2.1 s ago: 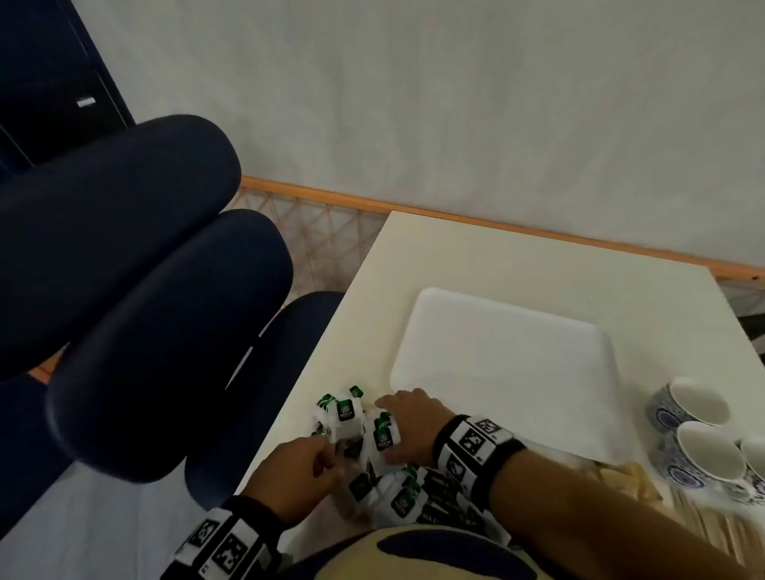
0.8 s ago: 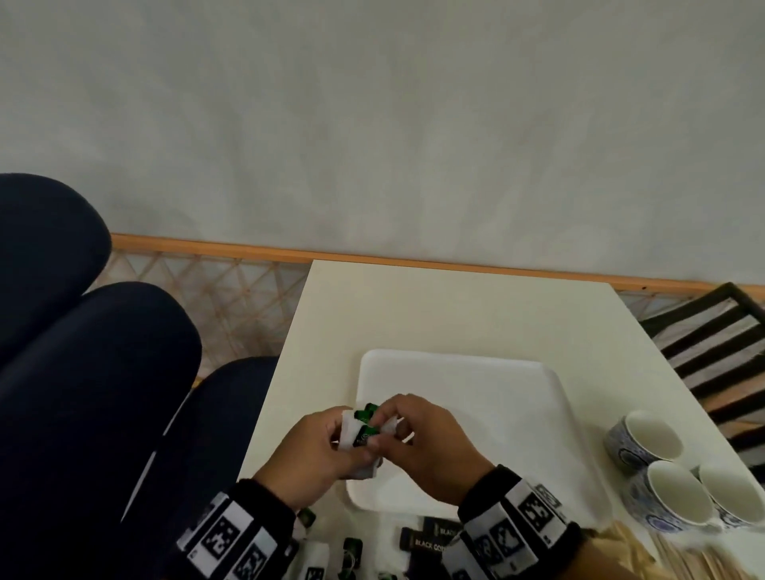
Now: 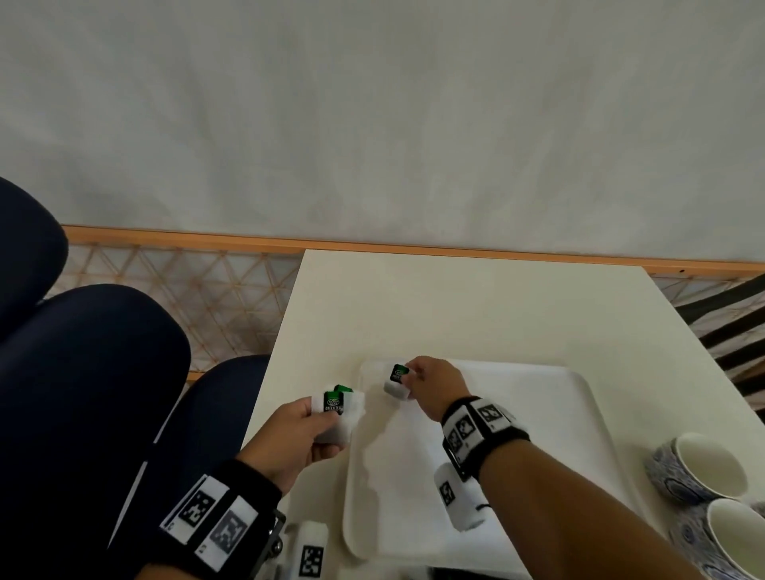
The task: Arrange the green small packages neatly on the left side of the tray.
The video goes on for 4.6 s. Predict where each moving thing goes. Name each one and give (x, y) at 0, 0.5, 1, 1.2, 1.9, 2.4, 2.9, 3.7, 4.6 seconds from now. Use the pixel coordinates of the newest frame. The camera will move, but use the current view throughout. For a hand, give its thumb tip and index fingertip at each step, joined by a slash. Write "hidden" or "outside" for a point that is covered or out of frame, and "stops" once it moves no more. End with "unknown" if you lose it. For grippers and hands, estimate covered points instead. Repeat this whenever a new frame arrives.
white tea bag with green tag: (397, 381) (381, 360) (379, 357) (379, 357) (377, 355) (372, 354) (377, 355) (380, 350) (380, 350)
left hand: (335, 418)/(345, 414) (328, 422)/(340, 420) (328, 425)/(339, 422) (330, 424)/(341, 422) (337, 421)/(348, 419) (335, 422)/(346, 420) (336, 422)/(346, 421) (339, 418)/(347, 401) (345, 414)/(337, 400)
right hand: (407, 374)/(404, 378) (389, 361)/(391, 360) (388, 354)/(393, 350) (385, 375)/(400, 358) (381, 358)/(397, 348) (388, 351)/(394, 363) (392, 355)/(400, 370) (359, 384)/(363, 398) (357, 380)/(346, 363)

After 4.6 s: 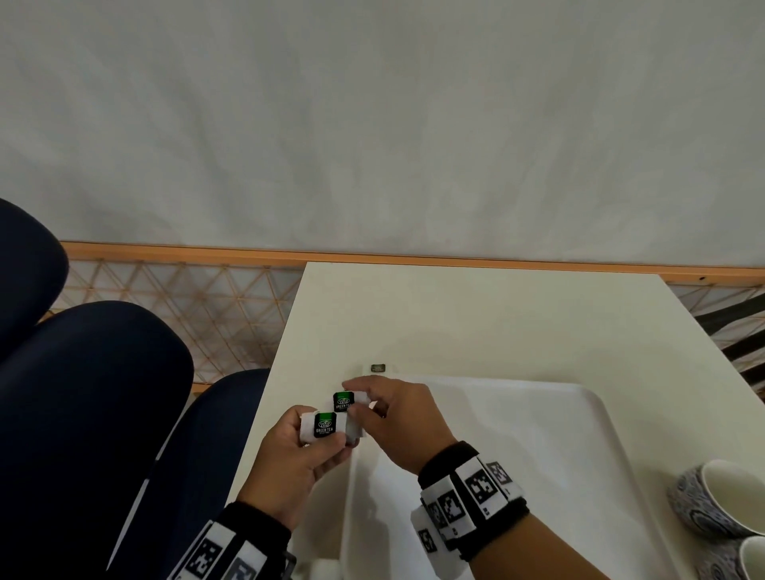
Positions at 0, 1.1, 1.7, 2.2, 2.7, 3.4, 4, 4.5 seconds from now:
white tea bag with green tag: (347, 405) (384, 390) (376, 380) (378, 369) (378, 369) (378, 369) (378, 369) hidden
white tea bag with green tag: (324, 427) (318, 440) (330, 426) (346, 416) (378, 390) (377, 384) (377, 384) hidden
white tea bag with green tag: hidden hidden hidden hidden (326, 462) (323, 446) (348, 428) (374, 392)
left hand: (341, 438)/(334, 423) (317, 437)/(326, 425) (324, 439)/(316, 402) (336, 434)/(330, 396) (328, 447)/(336, 441) (327, 475)/(338, 436) (336, 426)/(346, 428) (323, 434)/(334, 428)
right hand: (354, 402)/(342, 384) (392, 377)/(389, 380) (378, 365)/(393, 359) (349, 414)/(369, 431) (388, 385)/(399, 394) (370, 395)/(398, 377) (352, 433)/(376, 444) (380, 388)/(392, 396)

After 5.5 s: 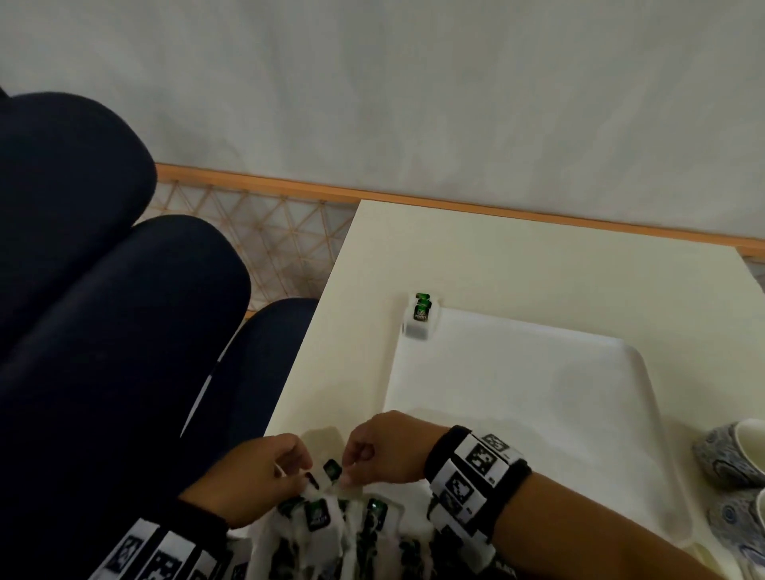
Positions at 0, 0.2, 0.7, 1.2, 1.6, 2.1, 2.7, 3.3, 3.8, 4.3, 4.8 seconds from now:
white tea bag with green tag: hidden hidden hidden (362, 529) (374, 420) (422, 350) (419, 328) (421, 318) (421, 318) (421, 318) hidden
white tea bag with green tag: hidden hidden hidden hidden hidden (376, 362) (371, 364) (370, 363) (375, 349) (407, 344) (420, 319)
left hand: (307, 482)/(310, 475) (300, 526)/(300, 501) (298, 565)/(303, 527) (341, 571)/(344, 462) (376, 419)/(390, 409) (371, 358)/(380, 360) (364, 365)/(375, 364) (363, 367)/(374, 365) (373, 369)/(381, 349) (356, 353)/(363, 345) (355, 359)/(362, 354)
right hand: (339, 479)/(348, 465) (316, 531)/(327, 494) (325, 540)/(346, 522) (372, 505)/(404, 503) (394, 401)/(382, 415) (435, 341)/(426, 355) (428, 320)/(427, 327) (412, 329)/(439, 319) (406, 323)/(425, 328) (407, 347)/(424, 365) (419, 328)/(436, 342)

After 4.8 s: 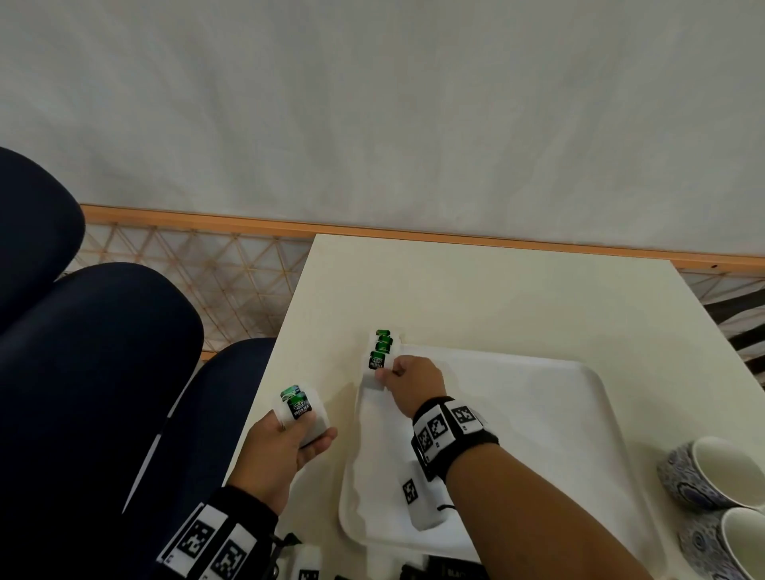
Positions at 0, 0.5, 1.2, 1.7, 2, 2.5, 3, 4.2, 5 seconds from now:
white tea bag with green tag: (304, 413) (302, 415) (324, 408) (363, 402) (379, 382) (379, 378) (379, 378) hidden hidden
white tea bag with green tag: hidden hidden hidden (305, 405) (308, 408) (315, 413) (336, 417) (375, 386) (369, 397)
left hand: (311, 413)/(319, 406) (310, 415)/(317, 407) (326, 417)/(337, 397) (309, 411)/(319, 414) (310, 413)/(320, 415) (318, 421)/(328, 422) (337, 419)/(346, 423) (309, 435)/(316, 437) outside
right hand: (380, 369)/(398, 383) (373, 385)/(400, 367) (351, 372)/(366, 390) (367, 401)/(391, 414) (383, 381)/(401, 395) (368, 397)/(397, 376) (337, 421)/(358, 433) (372, 389)/(400, 373) outside

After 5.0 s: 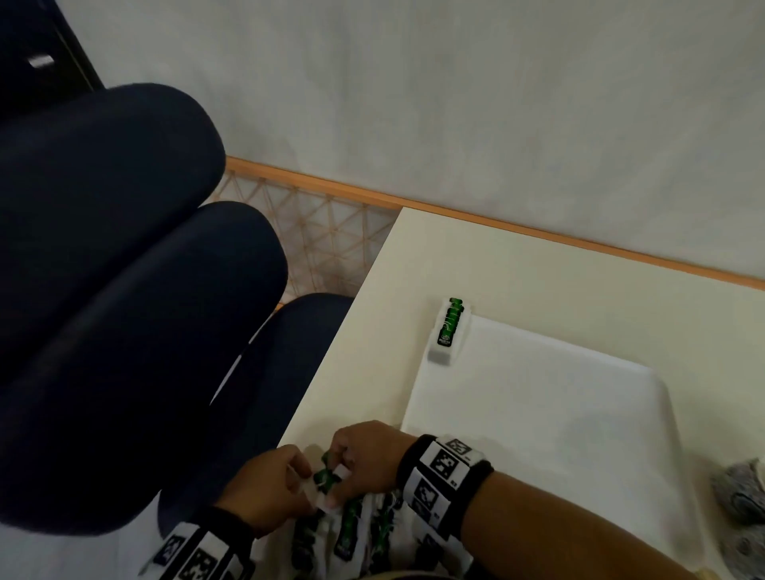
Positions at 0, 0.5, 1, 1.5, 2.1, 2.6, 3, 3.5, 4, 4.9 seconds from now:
white tea bag with green tag: (326, 484) (330, 485) (326, 466) (394, 405) (444, 351) (445, 343) (445, 343) (445, 343) hidden hidden
white tea bag with green tag: hidden (321, 473) (324, 444) (351, 381) (361, 382) (363, 386) (377, 382) (436, 365) (439, 357) (440, 357)
left hand: (308, 509)/(307, 480) (324, 513)/(318, 488) (325, 451)/(323, 457) (340, 381)/(354, 390) (355, 380)/(367, 391) (358, 386)/(370, 396) (368, 379)/(375, 395) (370, 384)/(374, 393) (361, 427)/(352, 414) (351, 449)/(343, 438)
right hand: (325, 502)/(333, 464) (338, 493)/(328, 458) (329, 462)/(348, 458) (395, 398)/(397, 401) (449, 346)/(452, 350) (430, 360)/(456, 341) (422, 342)/(432, 354) (444, 361)/(454, 378) (438, 354)/(462, 348) (366, 441)/(365, 409)

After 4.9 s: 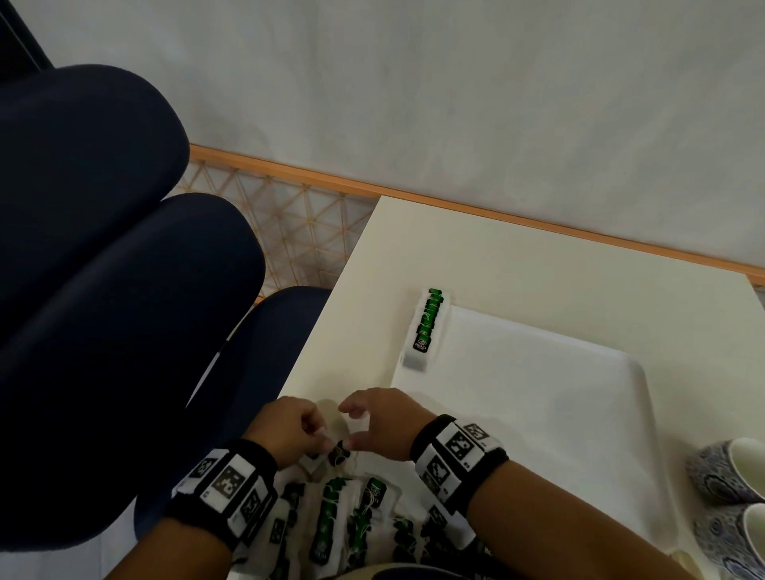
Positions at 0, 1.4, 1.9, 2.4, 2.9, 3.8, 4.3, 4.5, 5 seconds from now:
white tea bag with green tag: hidden (271, 553) (285, 533) (330, 480) (384, 443) (418, 384) (419, 359) (420, 355) (421, 353)
bunch of green-tagged tea bags: hidden outside outside (263, 545) (371, 449) (375, 363) (358, 366) (355, 366) (369, 365)
left hand: (327, 449)/(318, 439) outside outside (271, 551)/(245, 555) (370, 406)/(379, 424) (384, 361)/(385, 357) (361, 360)/(366, 358) (358, 361)/(364, 359) (377, 380)/(381, 355)
right hand: (342, 441)/(342, 407) (270, 565)/(275, 529) (275, 540)/(296, 531) (325, 474)/(350, 472) (386, 432)/(395, 444) (414, 392)/(421, 390) (421, 357)/(436, 368) (415, 355)/(436, 352) (404, 356)/(439, 343)

